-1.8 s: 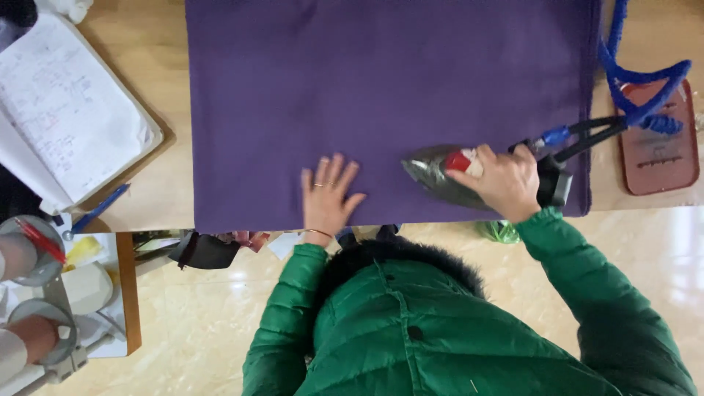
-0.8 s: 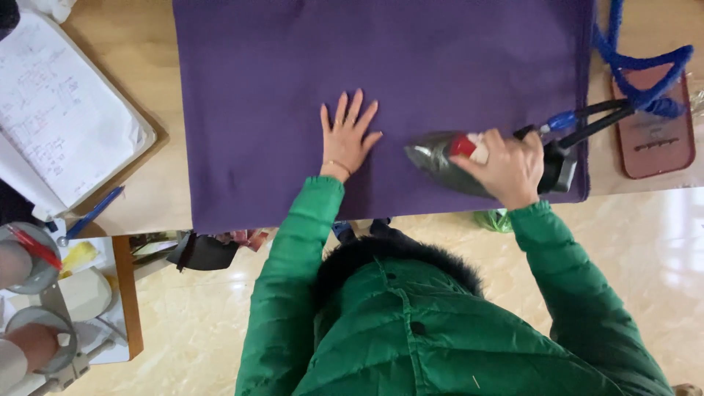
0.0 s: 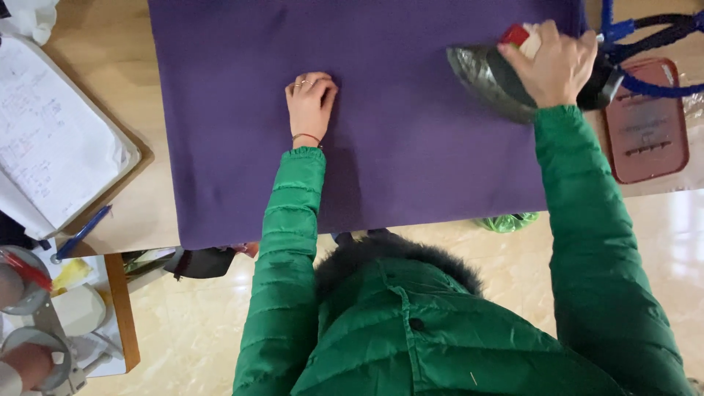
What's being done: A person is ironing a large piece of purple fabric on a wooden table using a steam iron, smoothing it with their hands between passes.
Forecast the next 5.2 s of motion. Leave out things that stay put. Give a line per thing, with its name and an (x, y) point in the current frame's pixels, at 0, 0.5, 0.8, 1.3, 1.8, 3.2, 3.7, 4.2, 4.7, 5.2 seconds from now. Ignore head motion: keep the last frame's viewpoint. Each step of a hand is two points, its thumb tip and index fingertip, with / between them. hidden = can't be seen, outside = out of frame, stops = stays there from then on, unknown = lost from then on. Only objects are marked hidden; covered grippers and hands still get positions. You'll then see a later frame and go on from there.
steam iron with red knob and blue hose: (530, 75) (514, 161) (519, 177) (537, 113) (556, 47) hidden (490, 149) (468, 80) (447, 14) (421, 138)
left hand: (330, 84)/(331, 87) (351, 99)/(341, 69) (354, 100)/(344, 66) (457, 181)/(459, 140) (454, 180)/(457, 141) (440, 215)/(448, 183) (417, 213)/(419, 208) (419, 205)/(420, 170) (344, 181)/(322, 157) (379, 230)/(374, 192)
right hand: (499, 39)/(541, 32) (475, 159)/(515, 150) (487, 161)/(525, 152) unknown

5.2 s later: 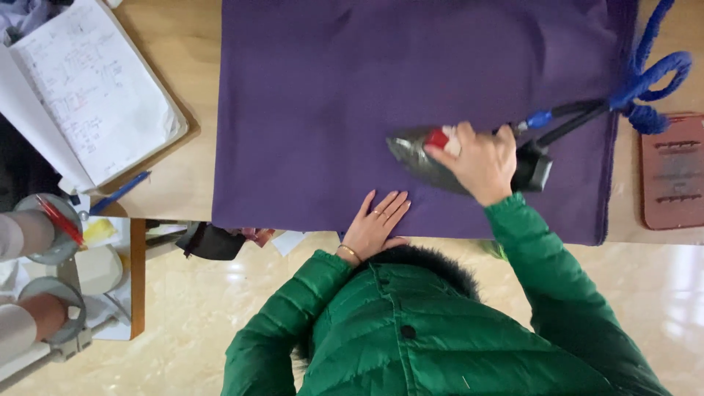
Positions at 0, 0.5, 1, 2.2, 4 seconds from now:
steam iron with red knob and blue hose: (468, 160) (470, 99) (480, 56) (545, 69) hidden
left hand: (406, 243)/(408, 204) (401, 247)/(406, 209) (399, 246)/(405, 209) (431, 235)/(440, 199) (238, 220)/(224, 217)
right hand: (426, 155)/(465, 147) (432, 58)/(473, 57) (435, 30)/(467, 27) (519, 25)/(554, 13) unknown

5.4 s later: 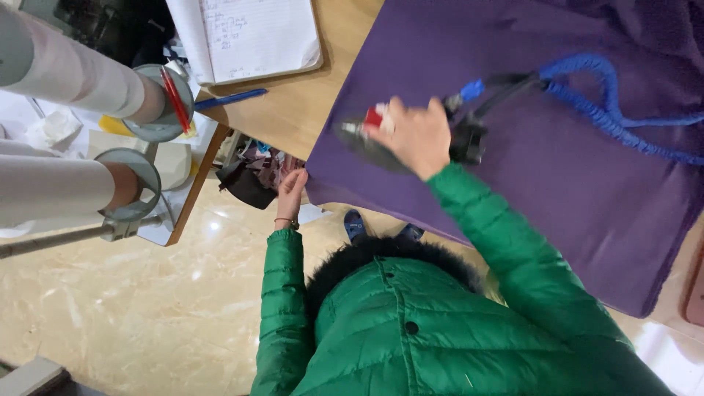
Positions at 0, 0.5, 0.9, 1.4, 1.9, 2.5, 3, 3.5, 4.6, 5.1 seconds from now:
steam iron with red knob and blue hose: (407, 139) (399, 137) (414, 107) (410, 132) (434, 156) (464, 186) (505, 61) hidden (463, 52) (477, 191)
left hand: (303, 173)/(308, 172) (300, 173)/(306, 175) (300, 173)/(308, 178) (365, 161)/(348, 141) (384, 148)/(361, 121) (375, 154)/(358, 126) (374, 150)/(364, 130) (377, 148)/(366, 134) (376, 148)/(364, 134) (380, 155)/(365, 134)
right hand: (361, 146)/(392, 126) (357, 117)/(391, 104) (369, 94)/(404, 76) (369, 107)/(404, 95) unknown

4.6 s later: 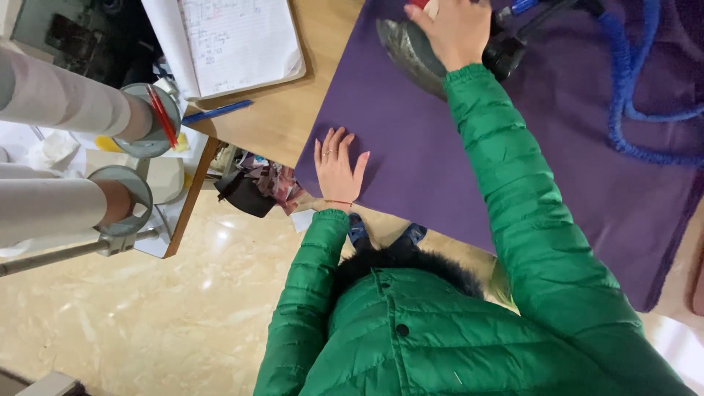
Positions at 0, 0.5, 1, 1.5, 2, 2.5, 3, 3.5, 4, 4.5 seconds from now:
steam iron with red knob and blue hose: (447, 51) (466, 189) (512, 109) (519, 77) (518, 76) (520, 75) (523, 76) (524, 78) (518, 97) (525, 204)
left hand: (364, 151)/(352, 138) (370, 157)/(354, 138) (414, 183)/(402, 156) (412, 188)/(401, 157) (411, 191)/(401, 159) (411, 198)/(405, 165) (409, 203)/(407, 171) (408, 204)/(407, 172) (422, 203)/(423, 185) (430, 190)/(428, 163)
right hand: (404, 11)/outside (422, 191)/(455, 176) (479, 66)/(520, 65) (484, 36)/(526, 44) (485, 35)/(529, 34) (487, 33)/(531, 34) (488, 33)/(533, 37) (488, 33)/(532, 39) (476, 66)/(514, 66) (484, 186)/(523, 185)

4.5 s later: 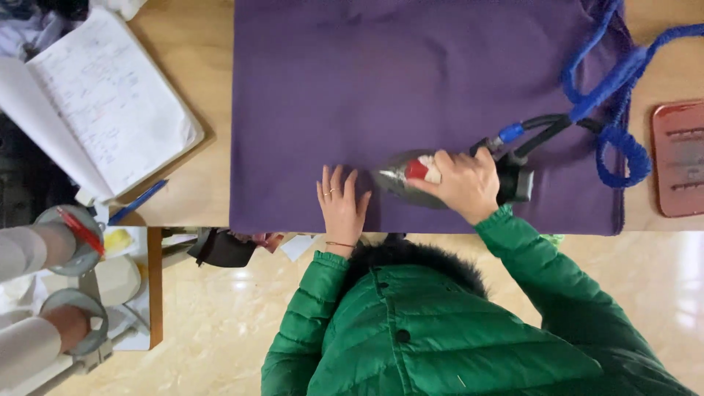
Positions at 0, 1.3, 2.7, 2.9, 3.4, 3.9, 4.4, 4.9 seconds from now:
steam iron with red knob and blue hose: (452, 180) (474, 177) (520, 153) (526, 145) (523, 53) (505, 167) (478, 117) (473, 84)
left hand: (370, 194)/(354, 171) (377, 180)/(353, 153) (420, 173)/(396, 145) (421, 174)/(397, 146) (423, 183)/(400, 154) (411, 165)/(409, 167) (404, 169)/(402, 171) (389, 180)/(387, 181)
right hand: (408, 178)/(444, 162) (432, 192)/(464, 172) (472, 164)/(515, 149) (482, 142)/(519, 126) (481, 30)/(520, 16) (457, 189)/(484, 170) (430, 102)/(465, 81) (421, 81)/(462, 64)

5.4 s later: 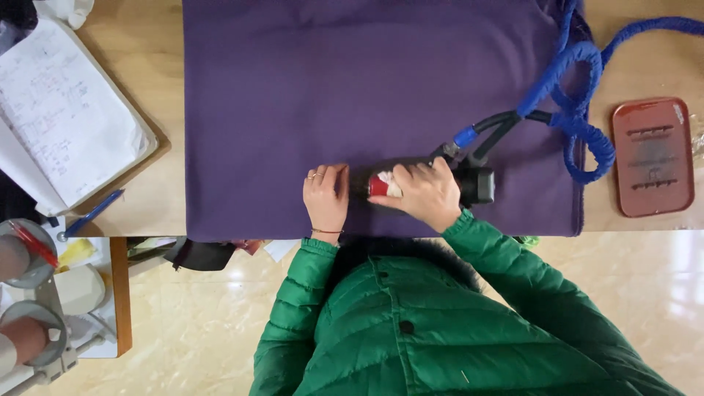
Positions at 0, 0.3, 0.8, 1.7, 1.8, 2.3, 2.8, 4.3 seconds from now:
steam iron with red knob and blue hose: (418, 185) (394, 116) (386, 66) (365, 108) (357, 87) (357, 78) (357, 77) (464, 199)
left hand: (344, 168)/(343, 171) (336, 174)/(336, 175) (324, 185)/(326, 186) (322, 175)/(322, 179) (318, 179)/(318, 182) (317, 183)/(316, 187) (318, 183)/(317, 187) (375, 191)/(363, 156)
right hand: (372, 195)/(402, 174) (344, 100)/(379, 79) (331, 47)/(373, 35) (309, 91)/(347, 69) (303, 66)/(345, 55) (301, 58)/(342, 47) (302, 58)/(344, 46) (435, 222)/(445, 192)

